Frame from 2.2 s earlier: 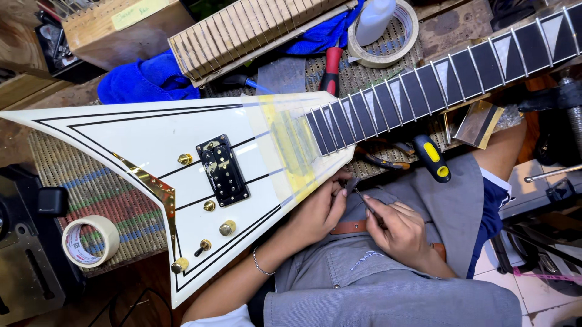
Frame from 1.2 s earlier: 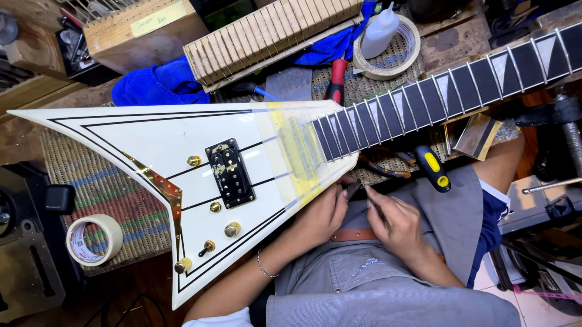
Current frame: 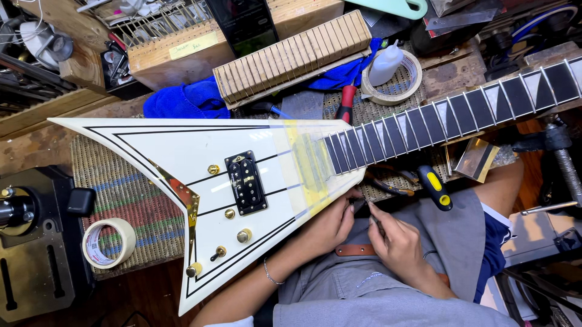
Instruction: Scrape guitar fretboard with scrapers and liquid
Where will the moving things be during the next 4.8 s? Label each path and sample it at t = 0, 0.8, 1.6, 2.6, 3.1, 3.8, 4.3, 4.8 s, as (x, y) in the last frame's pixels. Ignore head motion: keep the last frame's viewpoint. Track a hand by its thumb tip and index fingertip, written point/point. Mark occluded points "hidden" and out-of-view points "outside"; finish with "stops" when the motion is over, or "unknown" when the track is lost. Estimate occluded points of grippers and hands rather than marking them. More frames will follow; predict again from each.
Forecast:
small thin scraper blade: (358, 204) (359, 205) (367, 203) (382, 208) (370, 204) (371, 204) stops
long flat steel scraper with hole: (372, 211) (370, 217) (376, 217) (394, 247) (531, 196) (490, 9) (465, 21) (470, 13)
left hand: (353, 207)/(360, 195) (356, 201)/(364, 190) (353, 216)/(360, 217) (380, 229)/(379, 230) (368, 225)/(364, 225) (361, 223)/(369, 223) (362, 224)/(369, 224) (357, 223)/(368, 207)
right hand: (373, 223)/(370, 206) (370, 222)/(365, 209) (381, 225)/(380, 214) (398, 256)/(395, 246) (508, 203)/(517, 197) outside (484, 9)/(473, 15) (560, 69)/(544, 45)

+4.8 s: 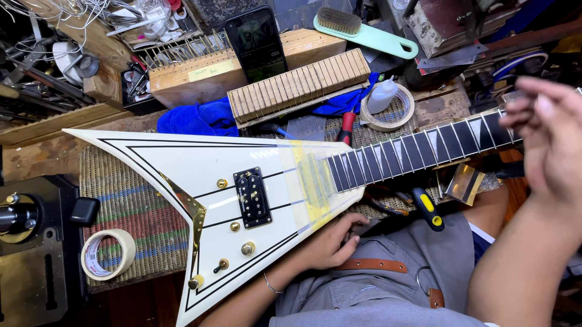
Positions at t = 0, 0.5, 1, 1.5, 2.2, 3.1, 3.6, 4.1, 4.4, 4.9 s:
small thin scraper blade: (372, 223) (371, 237) (381, 255) (379, 256) (381, 251) (383, 253) (382, 250) (380, 249) (377, 243) (376, 242)
left hand: (357, 239)/(367, 224) (357, 245)/(367, 229) (367, 259)/(377, 246) (375, 262)/(373, 258) (369, 251)/(365, 251) (370, 254)/(368, 253) (370, 253)/(367, 252) (368, 251)/(364, 250) (365, 246)/(359, 246) (364, 245)/(359, 245)
right hand: (532, 107)/(517, 86) (386, 249)/(382, 229) (394, 260)/(398, 272) (391, 260)/(394, 272) (393, 257)/(400, 269) (385, 264)/(387, 263) (387, 258)/(385, 252) (411, 250)/(407, 252) (411, 249)/(405, 242) (410, 248)/(404, 242)

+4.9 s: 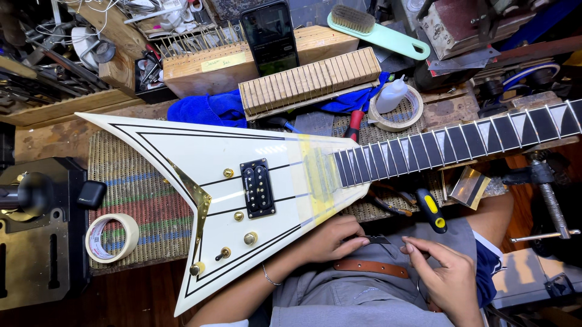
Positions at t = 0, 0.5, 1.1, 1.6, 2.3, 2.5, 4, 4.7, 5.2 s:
small translucent squeeze bottle: (391, 96) (391, 96) (391, 96) (391, 96) (391, 96) (391, 96) (399, 92) (399, 84) (411, 165)
small thin scraper blade: (378, 240) (378, 240) (373, 237) (384, 252) (387, 260) (392, 262) (440, 267) (432, 271) (430, 272)
left hand: (366, 242)/(360, 242) (366, 242)/(360, 242) (364, 236)/(359, 239) (380, 259)/(360, 249) (381, 253)/(368, 248) (383, 259)/(383, 249) (406, 108)/(398, 77) (401, 96)/(391, 90) (424, 178)/(424, 134)
right hand: (411, 247)/(406, 241) (410, 248)/(403, 243) (422, 256)/(419, 247) (397, 262)/(395, 247) (397, 271)/(393, 262) (399, 269)/(395, 260) (444, 264)/(440, 253) (440, 269)/(434, 272) (440, 273)/(432, 270)

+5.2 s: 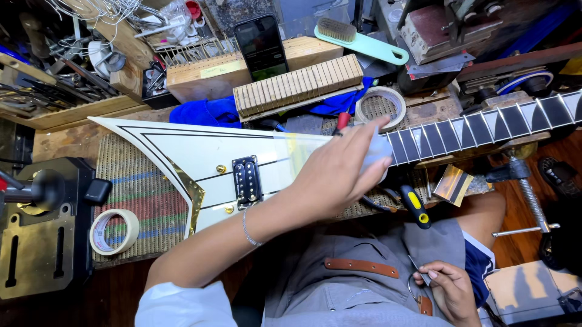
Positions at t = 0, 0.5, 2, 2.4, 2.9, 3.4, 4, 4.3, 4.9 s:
small translucent squeeze bottle: (377, 153) (352, 223) (347, 226) (342, 225) (340, 228) (340, 225) (345, 220) (351, 220) (349, 224)
small thin scraper blade: (419, 271) (417, 262) (417, 266) (416, 266) (397, 250) (403, 234) (398, 228) (395, 221) (390, 224)
left hand: (385, 162)/(385, 123) (356, 234)/(363, 197) (352, 236)/(354, 216) (348, 237)/(350, 214) (347, 241)/(348, 217) (346, 240)/(345, 215) (346, 233)/(343, 212) (352, 232)/(351, 212) (351, 233)/(350, 214)
right hand: (429, 272)/(421, 270) (423, 266)/(418, 263) (429, 271)/(419, 270) (427, 273)/(415, 267) (399, 261)/(397, 253) (402, 239)/(402, 236) (399, 235)/(402, 223) (400, 227)/(401, 219) (395, 227)/(394, 222)

